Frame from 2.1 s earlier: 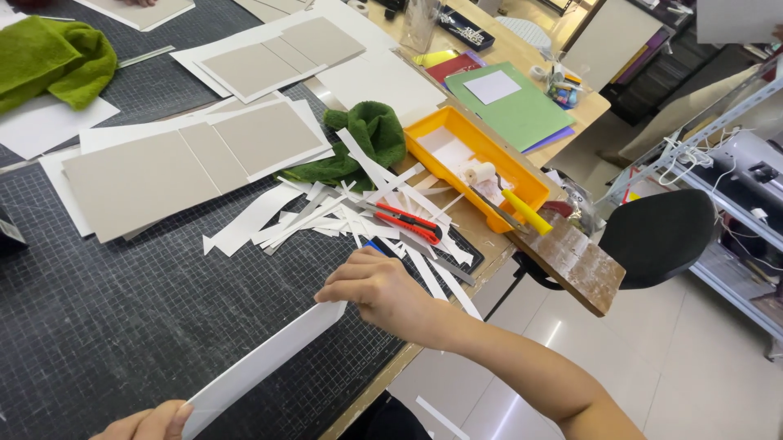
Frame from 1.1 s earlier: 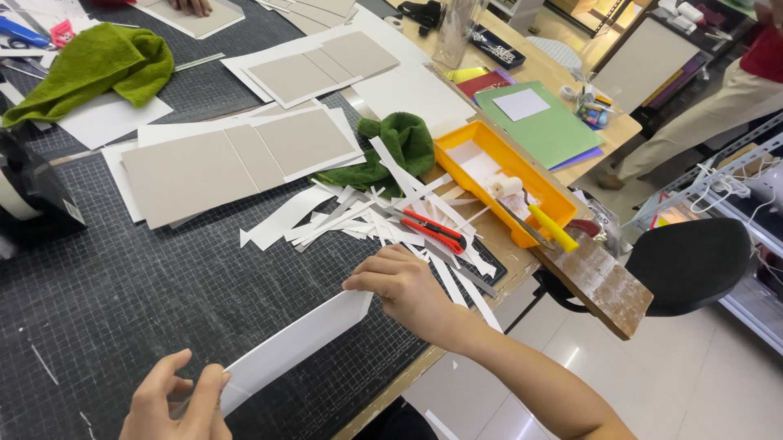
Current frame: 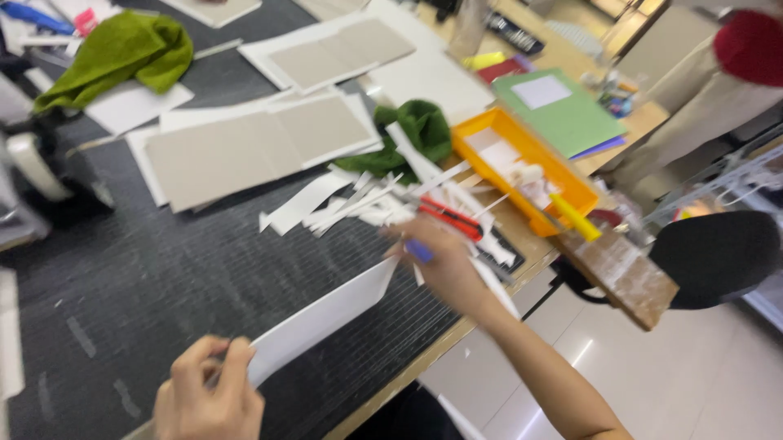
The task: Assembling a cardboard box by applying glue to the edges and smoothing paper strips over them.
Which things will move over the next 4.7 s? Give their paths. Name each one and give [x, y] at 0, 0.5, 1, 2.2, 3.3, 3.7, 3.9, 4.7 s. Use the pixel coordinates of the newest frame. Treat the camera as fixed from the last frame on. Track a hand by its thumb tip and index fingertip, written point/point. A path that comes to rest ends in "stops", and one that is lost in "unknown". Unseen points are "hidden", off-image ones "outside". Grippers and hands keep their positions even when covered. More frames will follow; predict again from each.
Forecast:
grey cardboard cover with white paper edges: [254, 364] [247, 357] [168, 433] outside [152, 431] [157, 429] [159, 429] [263, 363]
blue squeegee with black felt edge: [420, 251] [429, 246] [419, 257] [277, 357] [351, 278] [350, 279] [350, 279] [392, 261]
left hand: [210, 360]/[250, 346] [232, 336]/[246, 342] [266, 341]/[222, 320] [257, 352]/[174, 334] [256, 350]/[182, 321] [249, 350]/[200, 323] [252, 351]/[208, 329] [256, 353]/[217, 337]
right hand: [403, 242]/[395, 232] [427, 258]/[442, 232] [417, 260]/[411, 234] [268, 356]/[252, 339] [345, 276]/[337, 258] [345, 276]/[336, 259] [346, 277]/[337, 260] [384, 278]/[383, 239]

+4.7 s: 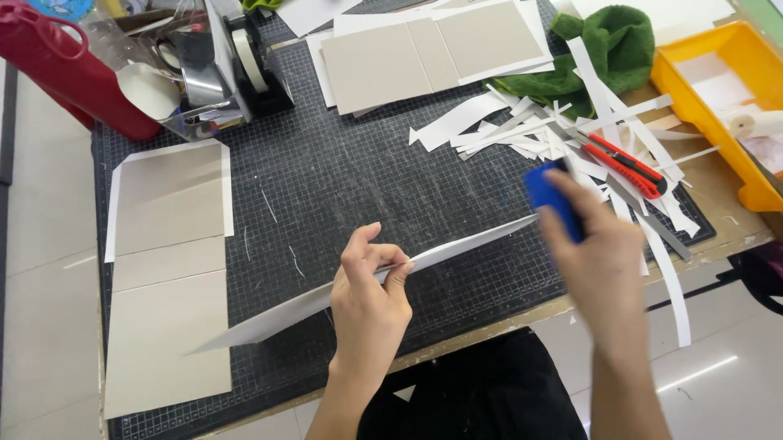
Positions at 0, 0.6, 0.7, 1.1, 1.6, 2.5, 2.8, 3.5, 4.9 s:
grey cardboard cover with white paper edges: [410, 266] [399, 314] [415, 324] [429, 321] [444, 254] [430, 299] [428, 282] [417, 308] [426, 291]
blue squeegee with black felt edge: [554, 199] [604, 305] [595, 314] [577, 287] [403, 108] [335, 207] [325, 245] [381, 235] [391, 212]
left hand: [403, 256]/[378, 233] [437, 338]/[428, 323] [447, 359]/[441, 345] [485, 385]/[477, 360] [491, 381]/[469, 336] [388, 288]/[329, 248] [364, 272]/[321, 253] [398, 274]/[317, 252] [388, 221]/[375, 192]
right hand: [539, 216]/[548, 174] [591, 307]/[600, 280] [596, 315]/[589, 289] [547, 281]/[573, 259] [394, 138]/[393, 106] [329, 246]/[332, 207] [332, 256]/[333, 236] [401, 238]/[383, 228] [442, 259]/[434, 248]

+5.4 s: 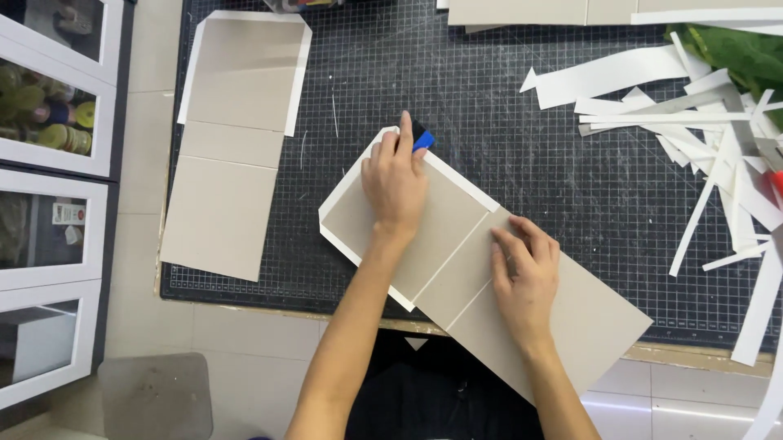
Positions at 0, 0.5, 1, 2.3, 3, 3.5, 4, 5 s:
blue squeegee with black felt edge: [418, 138] [469, 175] [498, 204] [379, 125] [406, 144] [382, 122] [389, 124] [417, 148]
left hand: [431, 159]/[424, 120] [457, 180]/[455, 145] [490, 207]/[485, 168] [389, 141]/[375, 105] [401, 152]/[394, 117] [386, 139]/[372, 102] [386, 140]/[376, 100] [400, 160]/[411, 118]
right hand: [499, 246]/[495, 233] [498, 247]/[495, 234] [519, 245]/[509, 227] [511, 249]/[508, 232] stops

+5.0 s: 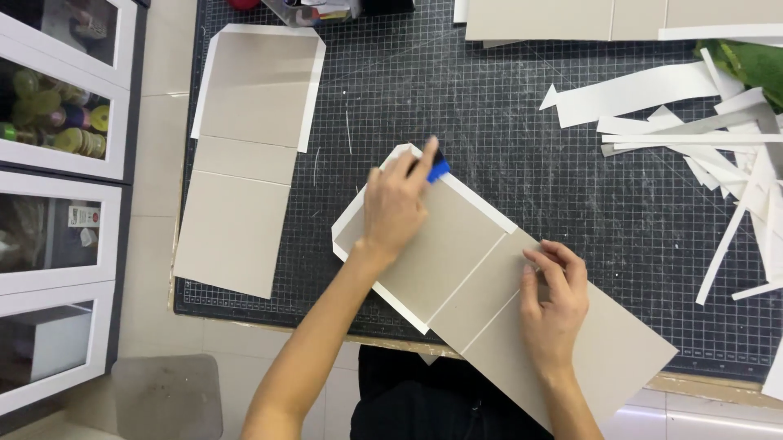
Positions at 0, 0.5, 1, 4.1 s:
grey cardboard cover with white paper edges: [481, 291] [482, 290] [486, 289] [529, 270]
blue squeegee with black felt edge: [434, 166] [440, 143] [518, 210] outside
left hand: [416, 178]/[429, 137] [432, 176]/[444, 129] [487, 234]/[512, 185] [445, 362]/[448, 331]
right hand: [531, 268]/[528, 254] [532, 270]/[527, 257] [541, 271]/[535, 253] outside

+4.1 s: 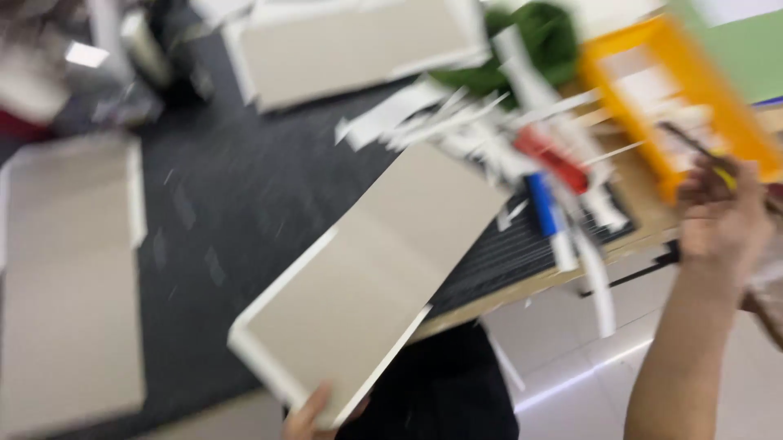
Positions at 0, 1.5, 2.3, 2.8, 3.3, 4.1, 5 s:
grey cardboard cover with white paper edges: [379, 269] [397, 284] [398, 286] [403, 285] [405, 279] stops
wooden-handled glue brush: [710, 159] [515, 402] [498, 423] [512, 376] outside [527, 418] [524, 346]
left hand: [340, 382]/[340, 356] [370, 406]/[376, 378] [369, 408]/[376, 386] [366, 409]/[370, 380] [387, 404]/[386, 378] [394, 396]/[398, 372] [383, 399]/[388, 379]
right hand: [732, 169]/[718, 168] [475, 398]/[476, 391] [454, 396]/[460, 395] [483, 355]/[484, 358] [453, 426]/[455, 421] [486, 395]/[487, 397] [490, 340]/[490, 349]

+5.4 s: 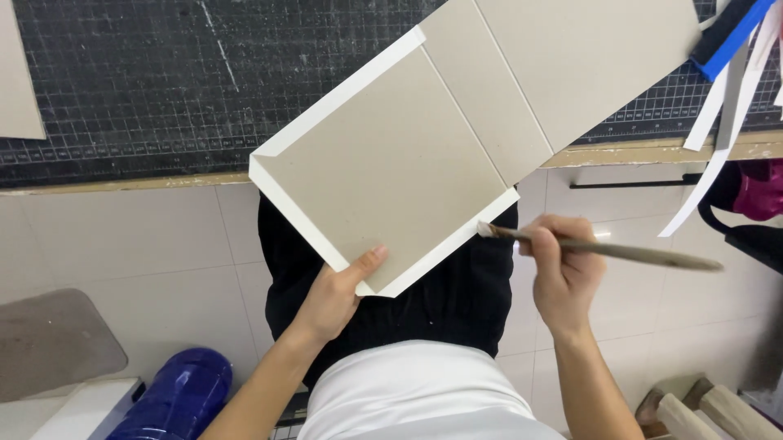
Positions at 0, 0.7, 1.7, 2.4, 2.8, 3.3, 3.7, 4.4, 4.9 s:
grey cardboard cover with white paper edges: [487, 98] [482, 103] [485, 108] [484, 103] [492, 100] [511, 94] stops
wooden-handled glue brush: [599, 248] [615, 217] [610, 264] [571, 273] [542, 325] [559, 337] [575, 337] [524, 372] [594, 330]
left hand: [380, 244]/[386, 217] [374, 247]/[384, 227] [377, 251]/[391, 235] [383, 250]/[390, 230] [398, 246]/[402, 218] [416, 238]/[426, 217] stops
right hand: [548, 216]/[543, 226] [577, 199]/[570, 206] [574, 228]/[566, 237] [534, 225]/[533, 232] [495, 276]/[492, 276] [516, 307]/[511, 309] [527, 292]/[521, 288] [479, 327]/[476, 327] [554, 300]/[552, 298]

